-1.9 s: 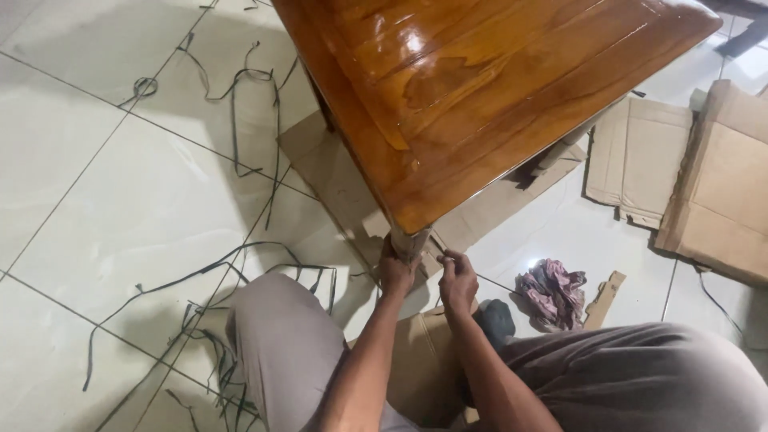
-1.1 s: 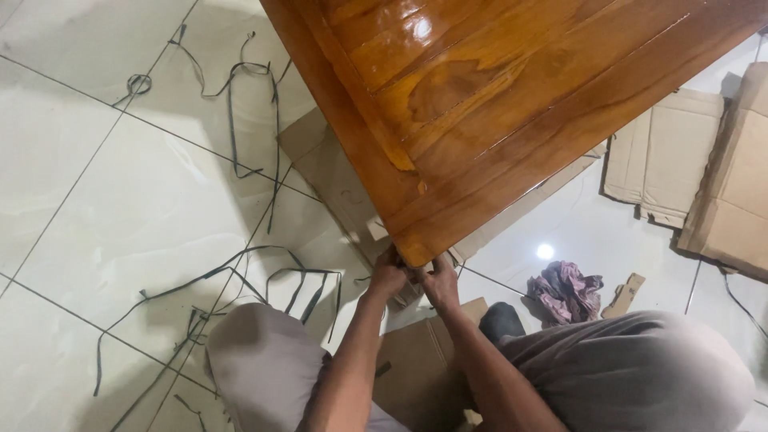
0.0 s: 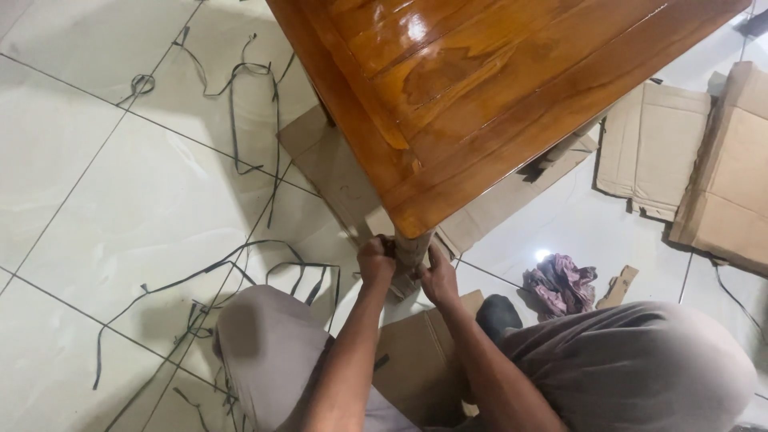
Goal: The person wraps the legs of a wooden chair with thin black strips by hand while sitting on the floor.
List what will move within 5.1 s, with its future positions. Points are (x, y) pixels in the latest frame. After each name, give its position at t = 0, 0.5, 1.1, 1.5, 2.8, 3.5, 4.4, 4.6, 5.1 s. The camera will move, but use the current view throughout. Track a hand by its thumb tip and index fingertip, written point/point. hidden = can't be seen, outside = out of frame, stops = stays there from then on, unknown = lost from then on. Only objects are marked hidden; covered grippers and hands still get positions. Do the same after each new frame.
thin black strip: (408, 264) (414, 269) (416, 275) (416, 275) (421, 280) (420, 273) stops
left hand: (395, 242)/(390, 247) (393, 265)/(393, 272) (415, 276)/(414, 272) (414, 271)/(413, 269) (418, 275)/(417, 269) (413, 281)/(416, 272) (411, 272)/(411, 270) stops
right hand: (415, 265)/(421, 241) (435, 276)/(429, 277) (418, 285)/(421, 286) (415, 292)/(416, 287) (414, 300)/(411, 298) (418, 268)/(420, 273) (421, 284)/(418, 272) (425, 284)/(420, 273) (419, 278)/(421, 280)

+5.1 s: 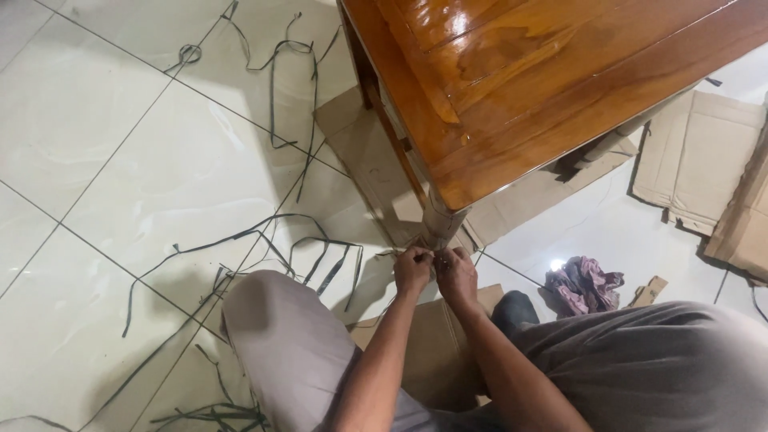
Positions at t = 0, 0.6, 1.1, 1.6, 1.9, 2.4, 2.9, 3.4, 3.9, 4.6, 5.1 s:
right hand: (437, 259)/(439, 261) (438, 259)/(441, 259) (440, 257)/(440, 253) (440, 261)/(442, 260) (442, 261)/(446, 254) (450, 250)/(452, 246) (450, 249)/(448, 246) (451, 249)/(450, 250) (451, 253)/(449, 251) (445, 254)/(443, 255) (440, 250)/(438, 244)

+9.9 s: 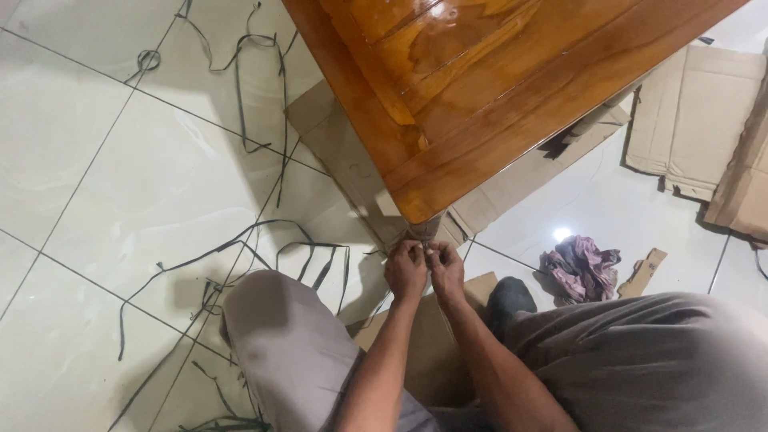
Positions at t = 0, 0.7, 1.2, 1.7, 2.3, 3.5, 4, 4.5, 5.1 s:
glossy wooden chair: (491, 25) (491, 25) (491, 25) (491, 25) (491, 25) (491, 25) (491, 25) (491, 25) outside
left hand: (419, 248)/(419, 247) (419, 244)/(419, 243) (425, 246)/(428, 250) (427, 248)/(428, 250) (424, 248)/(425, 250) (423, 248)/(424, 245) (423, 249)/(423, 247) (388, 217)/(394, 213) (332, 139)/(338, 133)
right hand: (428, 252)/(429, 248) (434, 255)/(435, 249) (433, 260)/(433, 256) (434, 260)/(433, 262) (431, 264)/(430, 267) (432, 268)/(431, 272) (432, 271)/(430, 274) (503, 198)/(502, 180) (469, 131)/(511, 114)

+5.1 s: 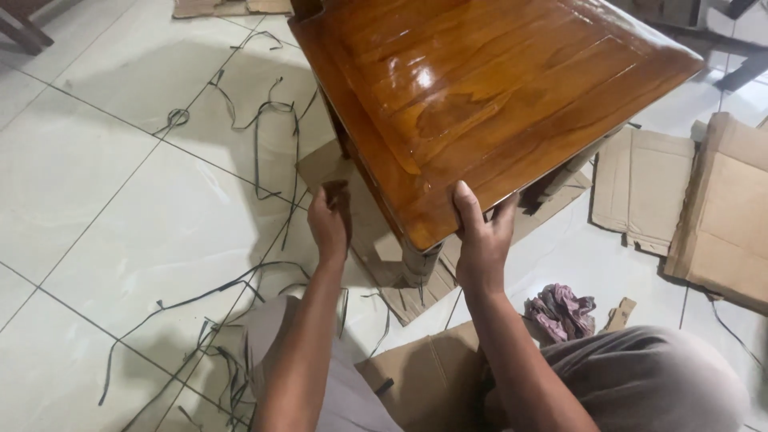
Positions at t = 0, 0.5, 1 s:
left hand: (338, 187)/(343, 181) (330, 76)/(338, 98) (357, 75)/(343, 79)
right hand: (457, 188)/(489, 175) (461, 191)/(498, 170) (469, 179)/(501, 155)

